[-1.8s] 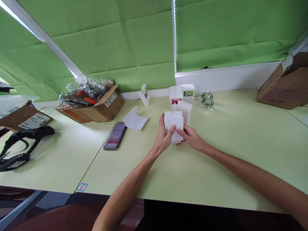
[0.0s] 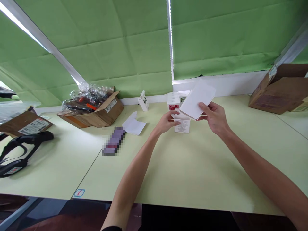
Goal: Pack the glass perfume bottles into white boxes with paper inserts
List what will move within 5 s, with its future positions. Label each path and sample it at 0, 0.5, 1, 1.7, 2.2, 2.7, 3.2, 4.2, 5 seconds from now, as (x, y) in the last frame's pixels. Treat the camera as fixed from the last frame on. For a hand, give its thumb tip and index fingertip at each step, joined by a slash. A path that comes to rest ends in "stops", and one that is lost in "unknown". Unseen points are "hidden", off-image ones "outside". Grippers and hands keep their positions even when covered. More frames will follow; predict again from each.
folded white paper insert: (197, 100) (186, 112) (189, 112) (188, 116) (187, 117) (185, 123) (184, 124) hidden hidden
white perfume box with green picture: (182, 124) (186, 132) (186, 132) (187, 132) (187, 132) (186, 131) (186, 130) (178, 123) (178, 123)
round glass perfume bottle: (202, 107) (202, 107) (202, 107) (202, 107) (202, 107) (202, 107) (202, 107) (202, 106) (193, 141)
left hand: (181, 123)/(179, 115) (184, 131)/(181, 121) (184, 131)/(178, 120) (184, 131)/(177, 123) (183, 132)/(177, 114) (183, 131)/(180, 119) (182, 129)/(182, 127) (169, 119)/(167, 116) (194, 149)/(192, 141)
right hand: (198, 102)/(196, 104) (187, 117)/(189, 114) (189, 117)/(195, 115) (188, 115)/(199, 120) (190, 114)/(191, 108) (190, 124)/(189, 126) (192, 128)/(189, 131) (201, 108)/(202, 105) (195, 143)/(191, 138)

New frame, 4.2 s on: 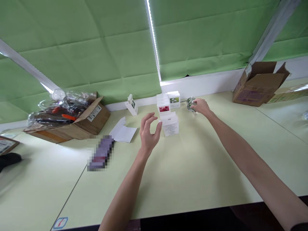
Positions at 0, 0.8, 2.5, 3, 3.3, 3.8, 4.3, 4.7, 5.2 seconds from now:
round glass perfume bottle: (192, 106) (187, 141) (183, 138) stops
small perfume spray pump: hidden (195, 111) (183, 133) stops
left hand: (160, 123)/(158, 120) (188, 149)/(185, 141) (184, 143)/(182, 138) stops
right hand: (191, 107)/(191, 105) (189, 144)/(184, 139) (186, 133)/(187, 138) (185, 134)/(186, 138) unknown

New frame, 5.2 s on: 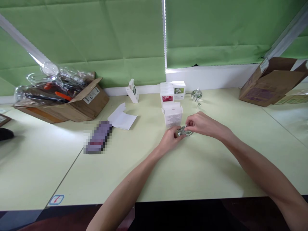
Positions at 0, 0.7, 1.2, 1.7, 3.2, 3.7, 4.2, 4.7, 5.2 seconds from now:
white perfume box with green picture: (173, 117) (173, 117) (173, 117) (173, 117) (174, 118) (184, 129) stops
round glass perfume bottle: (184, 132) (184, 131) (184, 131) (185, 131) (186, 132) (185, 115) (183, 120) (180, 122) hidden
silver perfume cap: (199, 104) (199, 106) (194, 113) (187, 125) (190, 127) (201, 108) (196, 117) (188, 119) hidden
left hand: (185, 135)/(183, 132) (185, 135)/(183, 131) (185, 135)/(183, 131) (185, 135)/(184, 131) (172, 118)/(170, 113) (180, 129)/(183, 125) (181, 129)/(178, 122) (182, 129)/(179, 118) (182, 128)/(179, 117)
right hand: (186, 129)/(189, 130) (199, 107)/(196, 102) (194, 114)/(192, 112) (188, 126)/(190, 130) (189, 133)/(191, 133) (191, 117)/(189, 110) (190, 123)/(188, 119) (190, 122)/(193, 125) (186, 126)/(191, 130)

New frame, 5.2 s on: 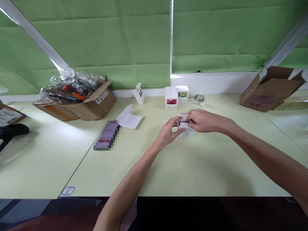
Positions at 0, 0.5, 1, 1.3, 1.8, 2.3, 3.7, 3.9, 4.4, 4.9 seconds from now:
left hand: (185, 129)/(182, 118) (184, 129)/(184, 118) (184, 129)/(187, 121) (183, 125)/(187, 124) (182, 123)/(178, 113) (182, 128)/(187, 122) (184, 125)/(187, 122) (183, 128)/(187, 123) (184, 127)/(182, 119) (187, 133)/(182, 120)
right hand: (189, 127)/(194, 130) (183, 131)/(181, 132) (197, 125)/(193, 119) (195, 128)/(192, 122) (196, 122)/(195, 112) (194, 126)/(189, 122) (195, 124)/(190, 122) (194, 126)/(191, 123) (194, 130)/(193, 122) (191, 134)/(190, 127)

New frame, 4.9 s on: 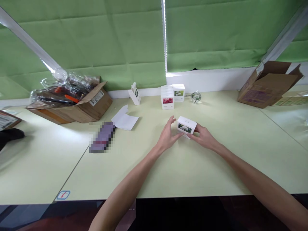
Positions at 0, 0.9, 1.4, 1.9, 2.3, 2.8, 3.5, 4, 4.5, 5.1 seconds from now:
white perfume box with green picture: (186, 127) (181, 98) stops
white perfume box with green picture: (135, 95) (135, 95) (135, 95) (135, 95) (134, 92) (145, 108) (180, 124) stops
folded white paper insert: (125, 119) (125, 119) (125, 119) (125, 119) (125, 119) (125, 119) (125, 119) (138, 121) (155, 125) (155, 124)
round glass perfume bottle: (196, 97) (196, 97) (196, 97) (196, 97) (196, 97) (196, 97) (196, 97) (196, 97) (195, 97) (209, 105)
left hand: (183, 132)/(178, 119) (174, 126)/(175, 127) (175, 126)/(175, 127) (173, 124)/(175, 125) (140, 99)/(138, 95) (145, 100)/(147, 96) (137, 113)/(130, 105) (129, 120)/(129, 120) (152, 124)/(145, 121) (152, 122)/(151, 127)
right hand: (187, 133)/(187, 126) (184, 103)/(184, 101) (183, 103)/(183, 102) (178, 122)/(181, 127) (177, 122)/(181, 128) (178, 122)/(178, 124) (182, 131)/(181, 127) (196, 123)/(192, 120) (198, 101)/(200, 95) (211, 108)/(211, 107)

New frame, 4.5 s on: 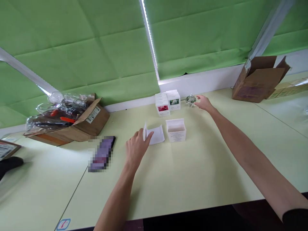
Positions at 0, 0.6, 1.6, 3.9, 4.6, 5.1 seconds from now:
round glass perfume bottle: (191, 100) (205, 107) (181, 148) stops
small perfume spray pump: hidden (190, 105) (190, 105) (180, 146) (179, 145) (184, 144)
left hand: (151, 133)/(143, 132) (150, 133)/(149, 137) (181, 153)/(179, 147) stops
right hand: (194, 104)/(195, 98) (208, 110)/(208, 108) (196, 111)/(195, 107) (183, 145)/(191, 153) (183, 146)/(185, 152) (196, 108)/(194, 107)

